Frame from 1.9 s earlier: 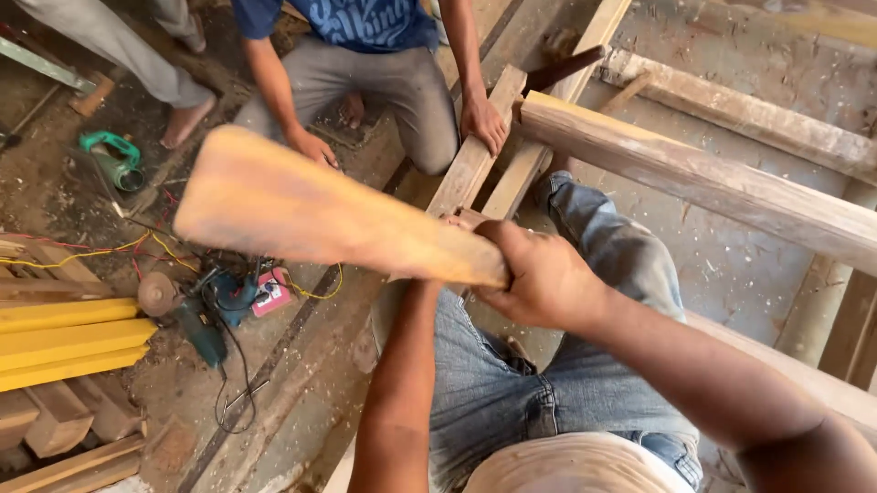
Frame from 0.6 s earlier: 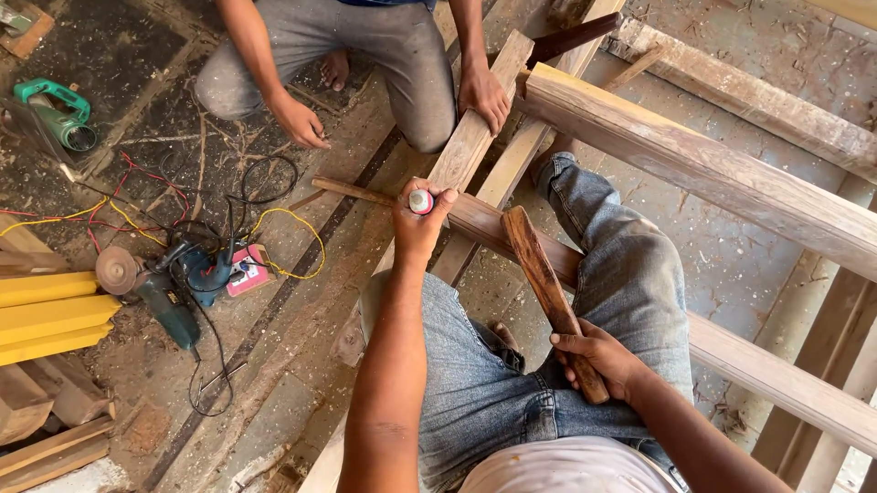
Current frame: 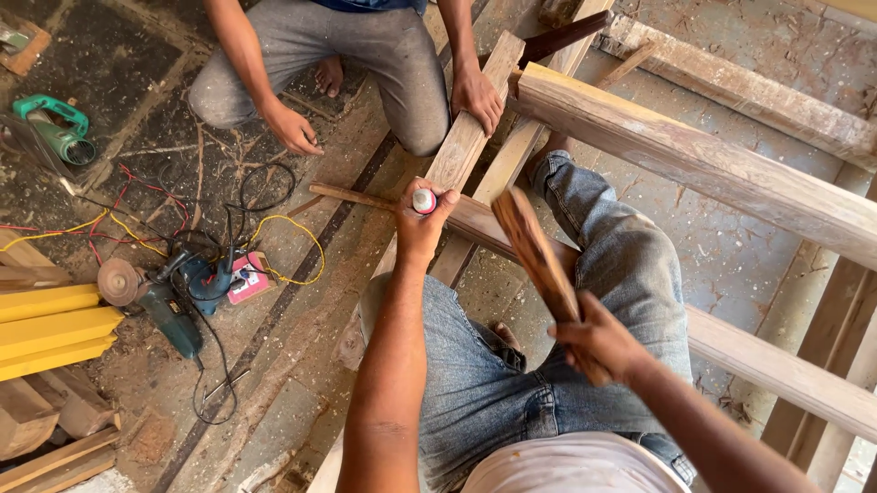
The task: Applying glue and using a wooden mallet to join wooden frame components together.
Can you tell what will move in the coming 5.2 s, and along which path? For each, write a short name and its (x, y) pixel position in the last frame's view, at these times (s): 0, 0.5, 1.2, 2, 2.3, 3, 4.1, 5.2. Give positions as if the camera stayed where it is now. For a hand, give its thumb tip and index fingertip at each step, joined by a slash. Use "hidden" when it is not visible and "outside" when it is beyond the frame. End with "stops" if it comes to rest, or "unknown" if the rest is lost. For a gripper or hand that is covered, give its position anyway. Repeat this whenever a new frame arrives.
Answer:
wooden mallet (club-shaped): (548, 278) (291, 63) (369, 156) (264, 117) (309, 129) (432, 204) (560, 286) (556, 268)
chisel with red and blue handle: (425, 203) (433, 205) hidden hidden hidden hidden (460, 165) (467, 170)
left hand: (454, 193)/(438, 198) (460, 199)/(449, 189) (452, 205)/(442, 186) (465, 212)/(453, 192) (474, 214)/(466, 201) (475, 214)/(469, 202) (489, 169)/(468, 159) (499, 172)/(477, 168)
right hand: (550, 327)/(558, 307) (486, 256)/(480, 146) (470, 238)/(437, 180) (471, 262)/(439, 185) (459, 246)/(424, 170) (507, 258)/(470, 212) (564, 328)/(578, 278) (564, 319)/(581, 264)

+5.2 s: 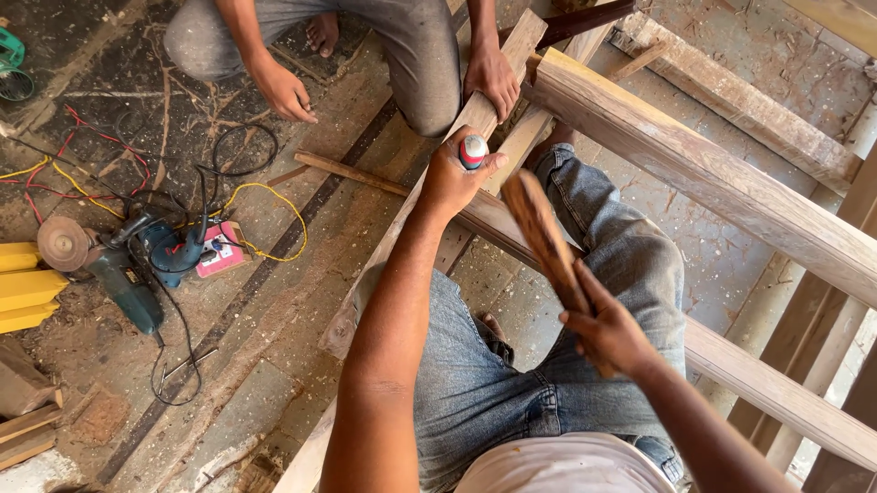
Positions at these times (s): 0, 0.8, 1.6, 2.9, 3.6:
wooden mallet (club-shaped): (555, 263) (516, 67) (434, 121) (438, 161) (580, 326)
chisel with red and blue handle: (473, 152) (461, 166) (453, 176) hidden (391, 164)
left hand: (507, 158)/(484, 150) (493, 168)/(471, 166) (482, 166)/(472, 155) (471, 178)/(467, 164) (425, 148)/(388, 149)
right hand: (560, 316)/(579, 260) (535, 199)/(567, 81) (500, 215)/(486, 138) (497, 238)/(482, 173) (596, 370)/(590, 338)

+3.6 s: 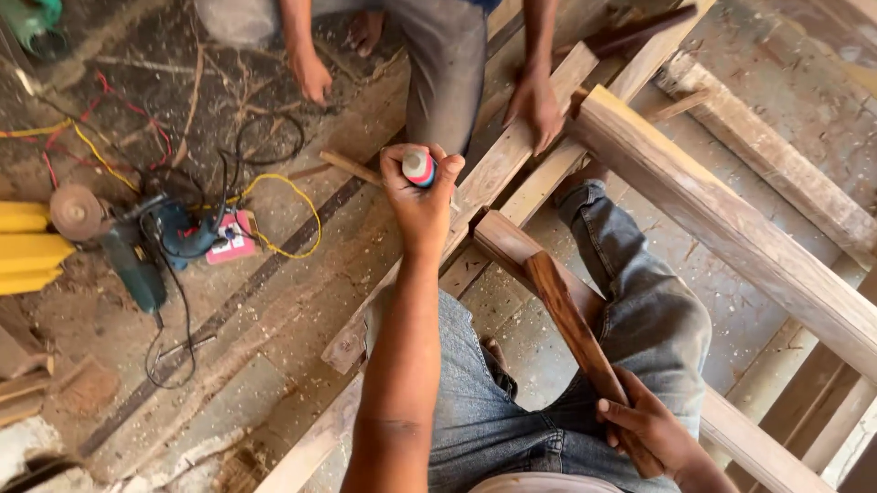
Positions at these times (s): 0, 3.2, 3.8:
wooden mallet (club-shaped): (586, 353) hidden (516, 310)
chisel with red and blue handle: (419, 170) (346, 364) (300, 395)
left hand: (457, 158)/(418, 154) (365, 348)/(306, 350) (317, 353)/(290, 358)

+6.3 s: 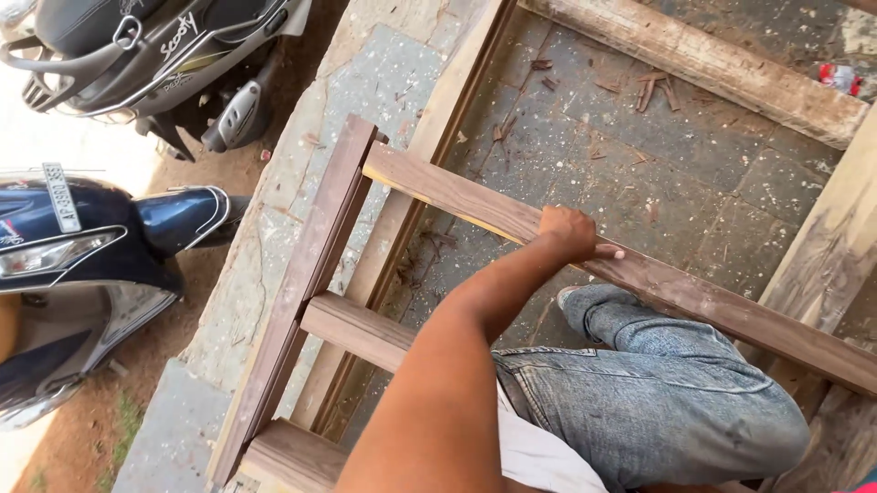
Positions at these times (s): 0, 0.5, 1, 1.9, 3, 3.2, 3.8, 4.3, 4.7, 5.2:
left hand: (628, 259)/(582, 239) (629, 246)/(581, 226) outside outside outside outside outside outside outside outside

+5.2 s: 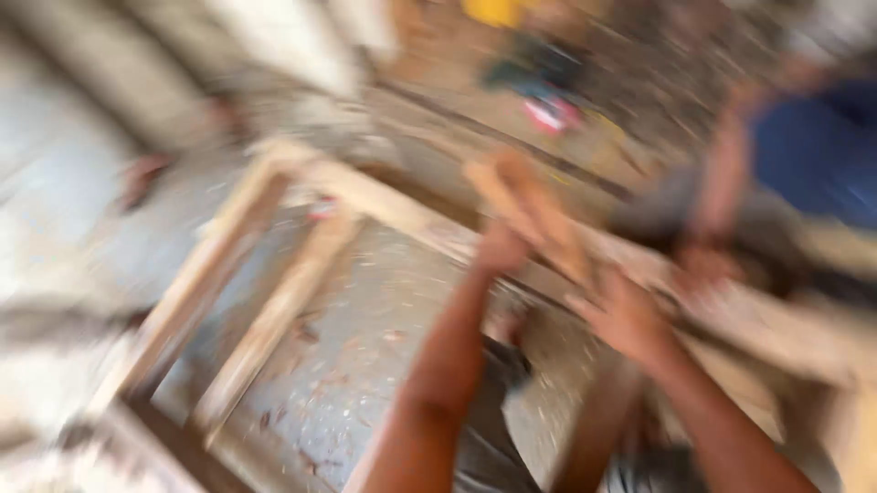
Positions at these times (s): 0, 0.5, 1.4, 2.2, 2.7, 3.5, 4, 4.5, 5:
wooden mallet (club-shaped): (537, 219) (559, 240) (602, 282) (595, 286) (646, 168) (750, 145) (638, 132) (500, 177) (578, 269)
chisel with red and blue handle: (536, 226) (563, 232) (486, 203) (483, 202) (493, 201) (496, 215) (496, 219) (496, 222) (516, 238)
left hand: (525, 235)/(535, 227) (604, 250)/(593, 241) (523, 208)/(501, 204) (519, 206)/(499, 202) (528, 207)/(506, 204) (526, 217)/(510, 216) (519, 225)/(509, 221) (520, 233)/(511, 228) (518, 247)/(515, 230)

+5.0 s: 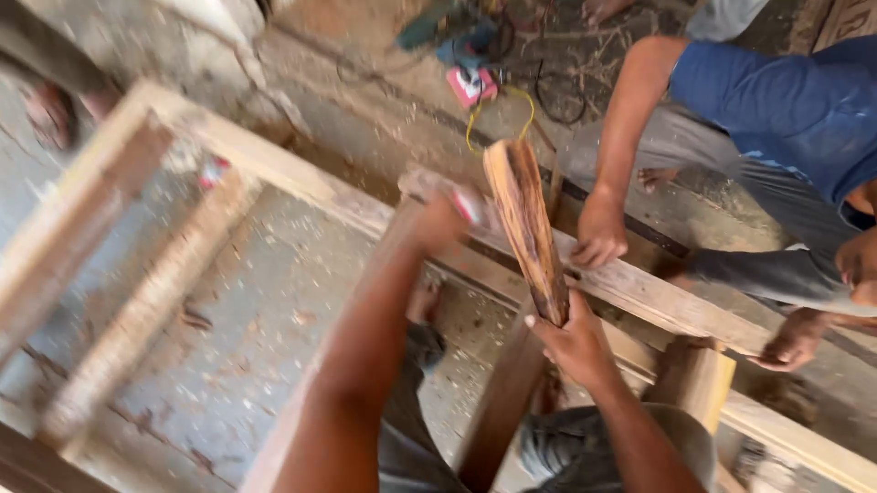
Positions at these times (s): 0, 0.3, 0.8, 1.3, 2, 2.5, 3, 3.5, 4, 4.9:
wooden mallet (club-shaped): (529, 240) (533, 242) (544, 240) (539, 243) (530, 236) (481, 85) (352, 69) (336, 61) (318, 102) (404, 175)
chisel with red and blue handle: (466, 208) (390, 153) (399, 178) (399, 177) (406, 181) (430, 188) hidden hidden hidden hidden
left hand: (469, 217)/(465, 199) (416, 155)/(387, 129) (434, 166)/(419, 164) (434, 162)/(419, 168) (440, 171)/(424, 175) (463, 187)/(447, 186) (430, 188)/(435, 175) (449, 188)/(460, 171) (413, 183)/(417, 175) (447, 197)/(442, 187)
right hand: (530, 323)/(551, 296) (535, 325)/(549, 305) (540, 320)/(550, 295) (539, 321)/(550, 299) (537, 321)/(556, 287) (513, 229)/(570, 137) (458, 248)/(495, 175) (479, 242)/(504, 190) (476, 258)/(502, 208) (498, 260)/(512, 213)

